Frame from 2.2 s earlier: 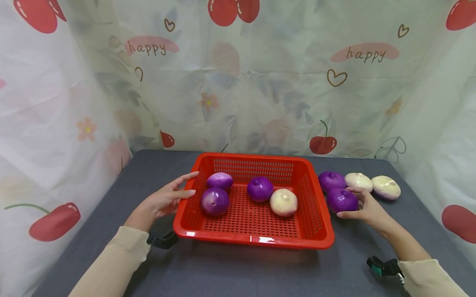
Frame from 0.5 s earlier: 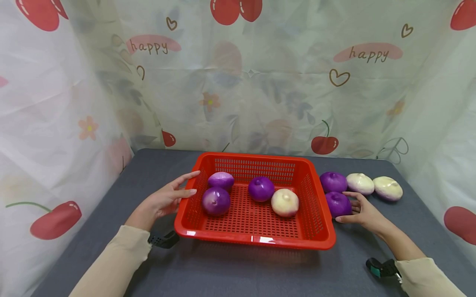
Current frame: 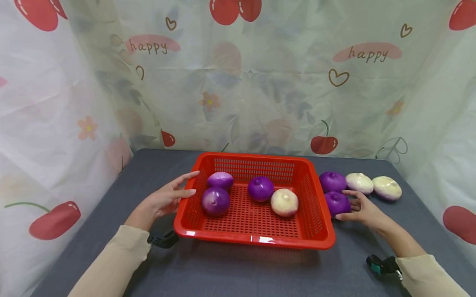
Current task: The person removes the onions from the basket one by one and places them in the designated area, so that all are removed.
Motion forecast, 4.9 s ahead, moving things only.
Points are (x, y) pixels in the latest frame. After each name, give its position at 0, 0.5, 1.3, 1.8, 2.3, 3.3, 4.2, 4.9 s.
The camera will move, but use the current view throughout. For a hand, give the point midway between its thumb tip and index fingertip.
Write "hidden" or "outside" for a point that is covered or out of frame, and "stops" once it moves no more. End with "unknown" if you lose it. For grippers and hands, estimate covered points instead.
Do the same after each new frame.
purple onion: (260, 189) (260, 189) (260, 189) (260, 189) (258, 189) (260, 165) (351, 168) (369, 202)
right hand: (336, 199) (329, 157) (259, 158) (257, 174) (257, 185) (261, 163) (350, 164) (366, 196)

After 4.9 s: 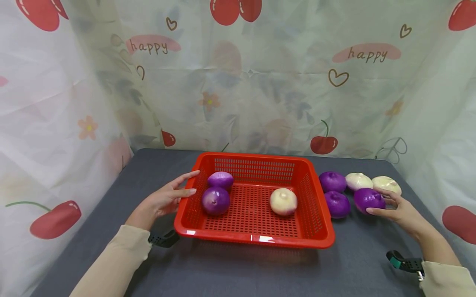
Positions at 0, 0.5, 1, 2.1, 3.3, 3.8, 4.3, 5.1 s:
purple and white onion: (216, 201) (216, 201) (216, 201) (216, 201) (216, 201) (216, 201) (216, 200) (219, 193)
right hand: (366, 195) (363, 199) (362, 200) (366, 189) (246, 159) (222, 190) (217, 194) (218, 188)

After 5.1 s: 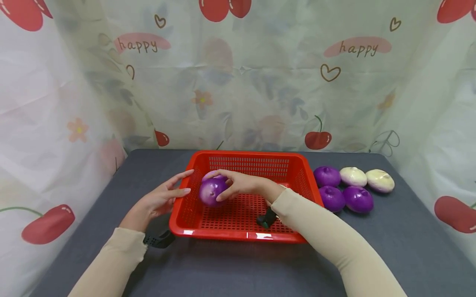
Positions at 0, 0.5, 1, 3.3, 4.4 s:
purple and white onion: (214, 191) (226, 159) (254, 156) hidden (387, 203)
right hand: (213, 187) (226, 155) (253, 144) unknown

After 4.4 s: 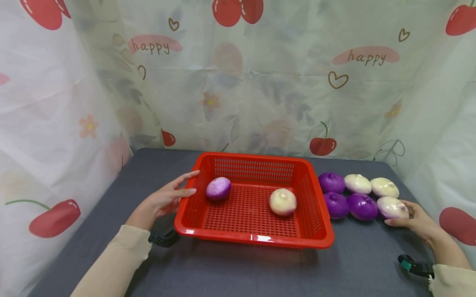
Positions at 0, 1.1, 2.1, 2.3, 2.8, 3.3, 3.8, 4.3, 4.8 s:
purple onion with pale base: (219, 188) (219, 188) (219, 188) (219, 188) (219, 188) (218, 189) (219, 193) (227, 171) (244, 144)
right hand: (384, 207) (397, 192) (274, 137) (245, 149) (219, 172) (217, 185) (220, 190) (227, 170) (244, 147)

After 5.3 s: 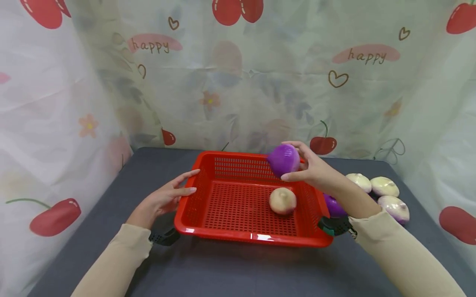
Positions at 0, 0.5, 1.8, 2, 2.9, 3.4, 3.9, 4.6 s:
purple onion with pale base: (284, 161) (349, 182) (348, 232) (347, 232) stops
right hand: (281, 160) (342, 179) (344, 229) (343, 228) (342, 228) (342, 226) (342, 189) (289, 180)

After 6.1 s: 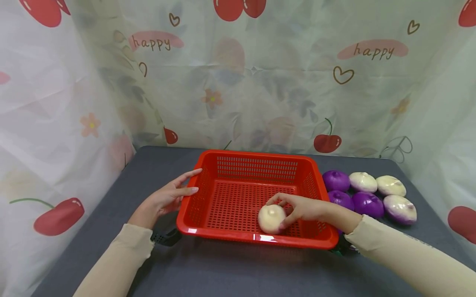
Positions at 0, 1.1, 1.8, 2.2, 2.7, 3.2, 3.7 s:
cream white onion: (272, 219) (284, 194) (347, 182) (382, 197) (394, 225) (386, 236) hidden
right hand: (272, 214) (285, 192) (347, 180) (379, 193) (390, 218) (381, 226) unknown

